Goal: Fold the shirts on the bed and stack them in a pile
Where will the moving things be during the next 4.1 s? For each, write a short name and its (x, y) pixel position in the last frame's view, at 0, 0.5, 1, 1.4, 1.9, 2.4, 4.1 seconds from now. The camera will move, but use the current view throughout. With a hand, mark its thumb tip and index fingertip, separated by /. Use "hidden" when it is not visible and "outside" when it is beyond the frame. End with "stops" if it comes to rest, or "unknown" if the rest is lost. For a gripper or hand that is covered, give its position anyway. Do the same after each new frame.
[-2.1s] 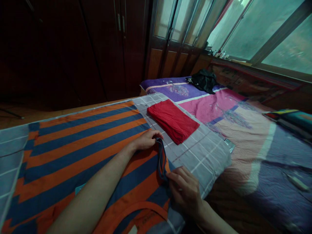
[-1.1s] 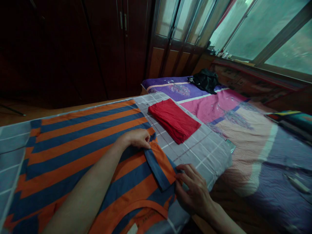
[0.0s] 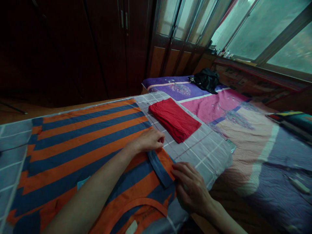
orange and blue striped T-shirt: (92, 153) (96, 154) (107, 161) (111, 161) (110, 165) (111, 163) (112, 171)
left hand: (160, 146)/(160, 146) (163, 148)/(161, 145) (158, 155)/(158, 156) outside outside outside outside
right hand: (182, 180)/(172, 174) (179, 184)/(173, 185) (165, 217)/(155, 211) (162, 212)/(155, 215) (169, 216)/(156, 214) (178, 186)/(166, 183) (165, 152)/(164, 157)

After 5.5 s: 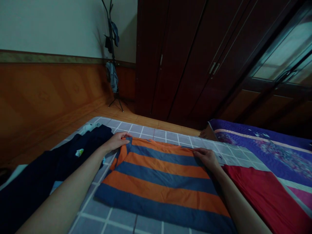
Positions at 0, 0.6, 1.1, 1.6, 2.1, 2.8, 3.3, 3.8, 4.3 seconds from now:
orange and blue striped T-shirt: (163, 174) (164, 173) (162, 175) (163, 174) (163, 175) (168, 181) (170, 178) (169, 177) (169, 181)
left hand: (133, 142)/(133, 137) (129, 142)/(130, 137) (126, 140)/(127, 136) (126, 144)/(127, 137) (121, 154)/(131, 143) (125, 140)/(126, 142) (133, 148)/(134, 138) (145, 150)/(146, 138) (167, 167)/(166, 152)
right hand: (193, 152)/(191, 152) outside/(109, 204) outside/(96, 212) outside/(94, 215) outside/(94, 214) outside/(94, 217) outside/(100, 215) outside/(100, 216) outside/(184, 199)

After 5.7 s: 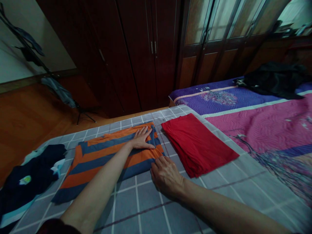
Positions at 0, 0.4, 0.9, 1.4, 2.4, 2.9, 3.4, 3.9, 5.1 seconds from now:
orange and blue striped T-shirt: (112, 156) (112, 155) (112, 155) (112, 156) (116, 153) (119, 152) (119, 154) stops
left hand: (155, 149)/(151, 129) (155, 147)/(152, 129) (156, 145)/(151, 128) (159, 137)/(153, 126) (152, 132)/(151, 124) (136, 138)/(137, 127) (103, 133)/(100, 126) (90, 153)/(90, 144) (97, 178)/(92, 163)
right hand: (152, 171)/(155, 172) (160, 156)/(161, 150) (161, 156)/(162, 153) (161, 156)/(163, 158) (154, 171)/(151, 153) (155, 169)/(150, 151) (154, 169)/(150, 151) (153, 169)/(151, 153) (138, 148)/(144, 136)

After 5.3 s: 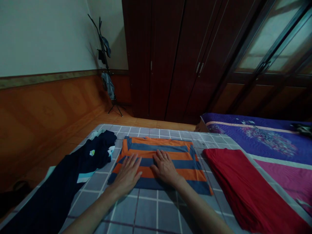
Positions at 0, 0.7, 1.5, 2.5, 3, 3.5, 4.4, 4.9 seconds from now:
orange and blue striped T-shirt: (158, 161) (160, 162) (156, 161) (138, 157) (136, 156) (138, 159) (147, 182) (147, 183)
left hand: (143, 172)/(142, 157) (145, 155)/(144, 145) (115, 164)/(117, 155) (117, 162)/(117, 157) (116, 165)/(116, 161) (115, 175)/(117, 164) (141, 188)/(148, 177) (128, 159)/(127, 154)
right hand: (153, 165)/(154, 155) (180, 157)/(182, 149) unknown

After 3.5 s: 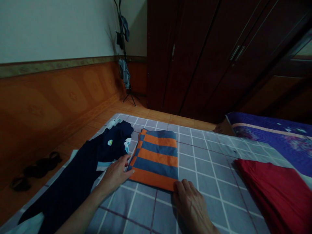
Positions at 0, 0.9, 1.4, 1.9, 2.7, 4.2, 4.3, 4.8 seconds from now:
orange and blue striped T-shirt: (156, 157) (168, 189) (165, 186) (164, 187) (165, 187) (164, 186) stops
left hand: (132, 170)/(134, 158) (162, 195)/(170, 183) (145, 155)/(144, 150) (140, 155)/(141, 151) (183, 149)/(173, 149) (184, 166)/(187, 154) (185, 166)/(186, 152) (162, 160)/(163, 147)
right hand: (180, 192)/(174, 190) (195, 205)/(185, 192) (174, 196)/(171, 178) (174, 200)/(170, 181) (172, 211)/(168, 184) (172, 211)/(168, 184) (172, 210)/(167, 184) (172, 208)/(167, 183)

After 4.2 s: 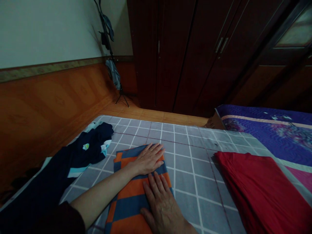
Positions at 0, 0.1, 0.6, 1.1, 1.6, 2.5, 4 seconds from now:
orange and blue striped T-shirt: (139, 187) (140, 186) (139, 185) (139, 186) (138, 188) (140, 189) (296, 218)
left hand: (163, 163)/(166, 151) (163, 163)/(165, 149) (140, 159)/(142, 146) (136, 200)/(142, 173) (115, 183)/(111, 167) (118, 218)/(124, 204) outside
right hand: (145, 211)/(143, 183) (145, 211)/(143, 183) (144, 209)/(142, 183) (144, 209)/(142, 183) (152, 197)/(152, 175) (168, 195)/(171, 197) outside

